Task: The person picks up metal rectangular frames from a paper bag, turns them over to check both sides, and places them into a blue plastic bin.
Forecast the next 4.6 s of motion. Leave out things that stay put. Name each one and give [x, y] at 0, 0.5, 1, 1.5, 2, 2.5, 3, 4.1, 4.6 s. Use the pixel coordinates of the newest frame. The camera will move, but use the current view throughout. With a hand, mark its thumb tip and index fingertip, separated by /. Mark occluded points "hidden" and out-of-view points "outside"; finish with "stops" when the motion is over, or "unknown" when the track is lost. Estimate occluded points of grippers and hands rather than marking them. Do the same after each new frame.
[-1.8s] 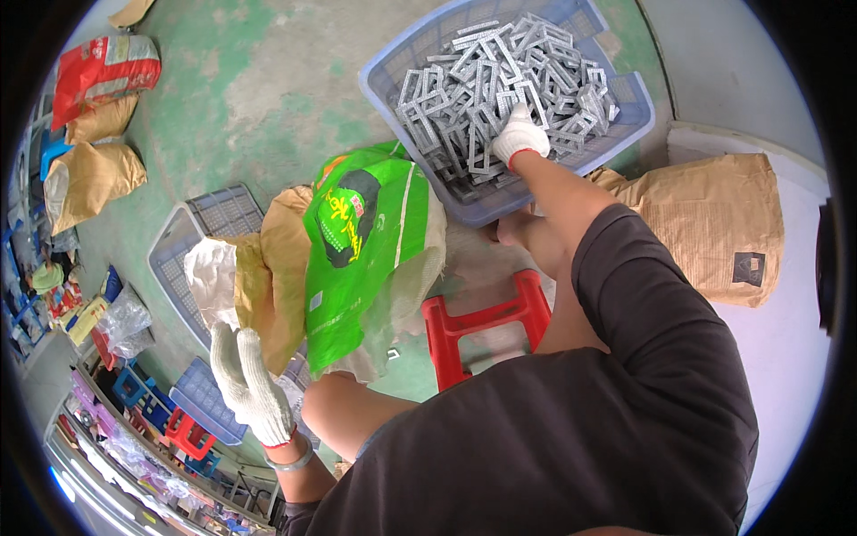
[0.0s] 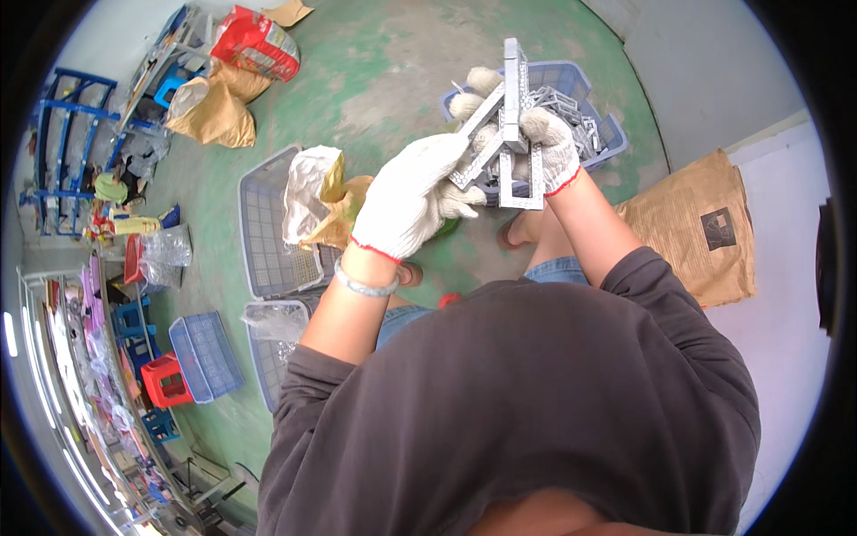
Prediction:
brown paper bag with white lining: [325, 201] [325, 201] [325, 201] [325, 201] [333, 216] [310, 240] stops
rectangular metal frame: [478, 137] [391, 185] [391, 222] [302, 195] hidden hidden hidden hidden hidden
rectangular metal frame: [514, 91] [515, 102] [467, 159] [477, 146] [466, 151] [415, 169] [402, 209] [375, 218] [378, 205]
rectangular metal frame: [521, 174] [536, 190] [500, 244] [507, 224] [496, 222] [444, 239] [485, 241] [460, 231] [446, 171]
left hand: [443, 152]/[462, 140] [362, 207]/[387, 204] [371, 254]/[309, 210] [301, 221]/[259, 195] [301, 193]/[282, 192] [418, 228]/[405, 210] [344, 224]/[341, 205] [346, 224]/[311, 194] [369, 239]/[360, 196]
right hand: [530, 117]/[470, 80] [528, 106]/[478, 71] [480, 165]/[425, 131] [483, 149]/[445, 126] [471, 163]/[440, 136] [415, 202]/[388, 150] [451, 226]/[410, 160] [425, 211]/[398, 165] [429, 191]/[401, 145]

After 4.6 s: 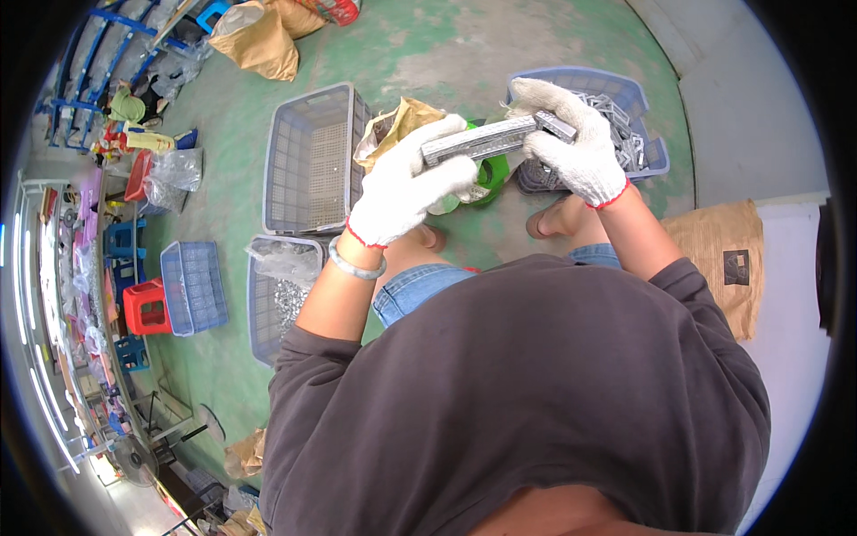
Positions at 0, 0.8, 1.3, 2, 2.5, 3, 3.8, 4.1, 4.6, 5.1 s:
brown paper bag with white lining: [395, 131] [401, 143] [399, 146] [383, 148] [383, 148] [383, 148] [397, 154] [397, 151] [375, 161] [381, 165]
rectangular metal frame: [479, 139] [379, 131] hidden hidden hidden hidden hidden hidden hidden hidden
rectangular metal frame: [556, 127] [521, 144] [478, 124] [466, 117] [459, 128] [436, 132] [427, 142] [422, 144] hidden hidden
left hand: [464, 169]/[458, 126] [374, 138]/[367, 137] [392, 152]/[378, 159] [425, 114]/[471, 124] [443, 144]/[426, 110] [426, 149]/[406, 116] [407, 170]/[390, 177] [403, 165]/[403, 173] [343, 171]/[352, 180] [342, 172]/[342, 171]
right hand: [534, 141]/[517, 90] [521, 101]/[515, 94] [487, 82]/[475, 75] [504, 45]/[455, 73] [484, 57]/[459, 88] [453, 69]/[442, 95] [424, 132]/[426, 127] [419, 136]/[420, 131] [385, 153]/[384, 156] [430, 139]/[422, 139]

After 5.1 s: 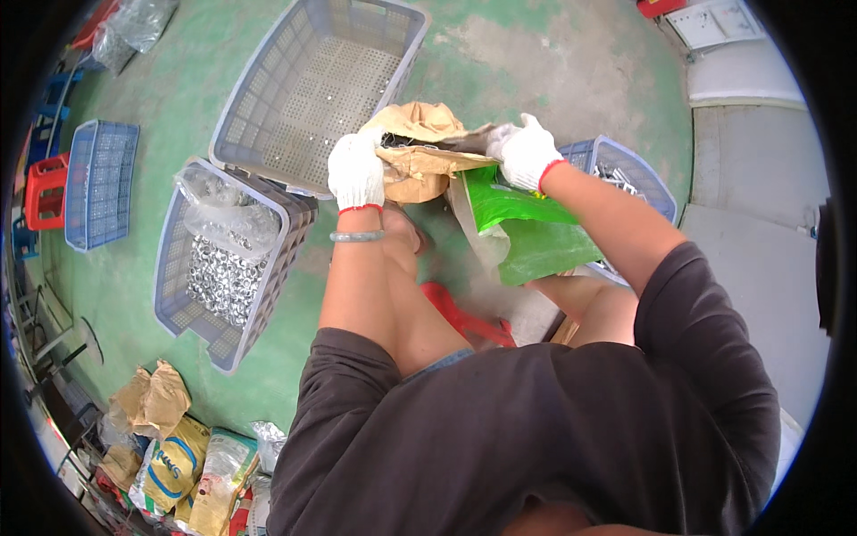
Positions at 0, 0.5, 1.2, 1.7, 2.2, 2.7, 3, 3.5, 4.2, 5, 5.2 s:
brown paper bag with white lining: [422, 150] [449, 155] [459, 174] [443, 155] [420, 134] [413, 114] stops
rectangular metal frame: hidden hidden hidden hidden hidden hidden hidden hidden hidden [706, 367] [689, 373]
rectangular metal frame: hidden hidden hidden hidden hidden hidden hidden hidden hidden [735, 390] [731, 407]
rectangular metal frame: hidden hidden hidden hidden hidden hidden hidden hidden hidden [727, 399] [721, 415]
left hand: [374, 139]/[371, 134] [367, 117]/[373, 110] [409, 152]/[430, 111] [364, 96]/[345, 102] [405, 85]/[341, 43] [505, 139]/[467, 64] [536, 113]/[517, 43] [566, 116]/[561, 67] [586, 156]/[583, 98] [738, 354]/[740, 338] [725, 353]/[731, 349]
right hand: [508, 163]/[492, 152] [567, 164]/[562, 158] [511, 250]/[502, 231] [505, 252]/[501, 219] [614, 242]/[620, 222] [620, 200]/[622, 219] [627, 181]/[629, 217] [622, 199]/[626, 215] [643, 227]/[641, 226] [716, 415]/[739, 369] [709, 431]/[735, 389]

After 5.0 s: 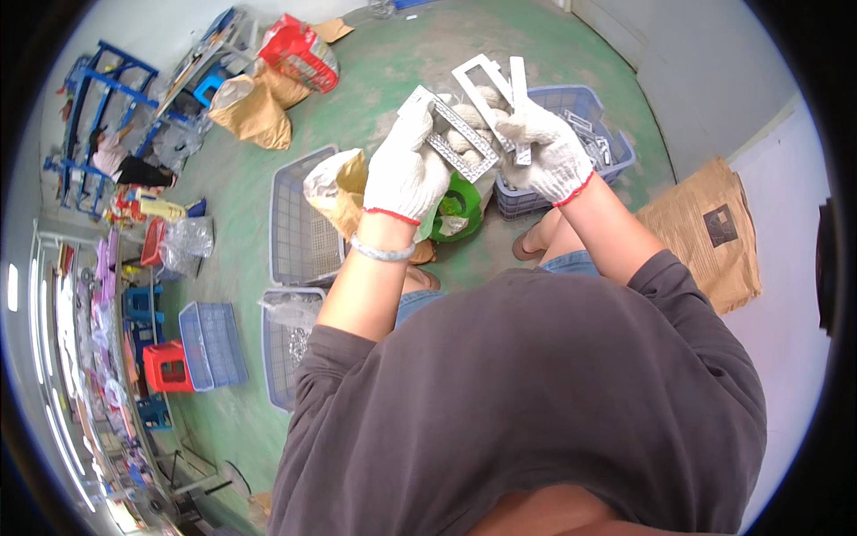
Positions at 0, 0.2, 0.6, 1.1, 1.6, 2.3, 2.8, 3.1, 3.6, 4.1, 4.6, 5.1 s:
brown paper bag with white lining: [343, 192] [343, 192] [343, 192] [343, 192] [343, 192] [343, 192] [343, 192] [343, 192] [343, 192] [343, 192] [343, 192] [362, 202]
rectangular metal frame: [449, 134] [425, 153] [399, 166] [386, 198] [397, 195] [376, 209] [380, 213] [387, 213] [384, 217] [369, 227] [310, 222] [326, 185]
rectangular metal frame: [487, 100] [458, 113] [419, 126] [419, 116] [407, 165] [401, 187] [402, 191] [409, 193] [397, 199] [376, 207] [313, 213] [328, 180]
rectangular metal frame: [520, 110] [496, 123] [464, 133] [455, 121] [431, 140] [455, 144] [437, 154] [421, 161] [396, 170] [381, 194] [316, 205] [331, 175]
left hand: [424, 103]/[439, 94] [386, 124]/[404, 114] [359, 145]/[385, 126] [349, 156]/[380, 133] [359, 156]/[385, 140] [332, 171]/[382, 136] [341, 174]/[380, 146] [347, 170]/[386, 146] [348, 179]/[382, 155] [335, 198]/[369, 160] [284, 203]/[303, 184] [308, 160]/[326, 154]
right hand: [497, 129]/[473, 93] [479, 142]/[453, 106] [450, 163]/[412, 116] [441, 164]/[414, 109] [430, 188]/[418, 130] [473, 108]/[439, 125] [478, 79]/[413, 129] [426, 120]/[405, 146] [407, 191]/[398, 159] [403, 213]/[392, 147] [410, 196]/[396, 162] [369, 200]/[372, 199]

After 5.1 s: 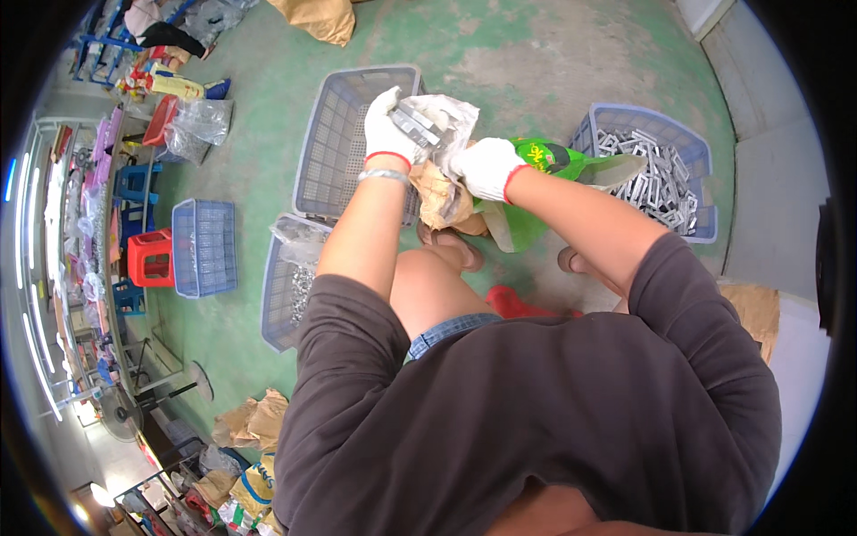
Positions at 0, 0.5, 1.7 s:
brown paper bag with white lining: [442, 161] [438, 160] [466, 151]
left hand: [396, 91]/[423, 92] [432, 147]/[424, 148] [426, 174]/[370, 141]
right hand: [464, 175]/[465, 173] [494, 177]/[494, 176] [641, 185]/[660, 169]

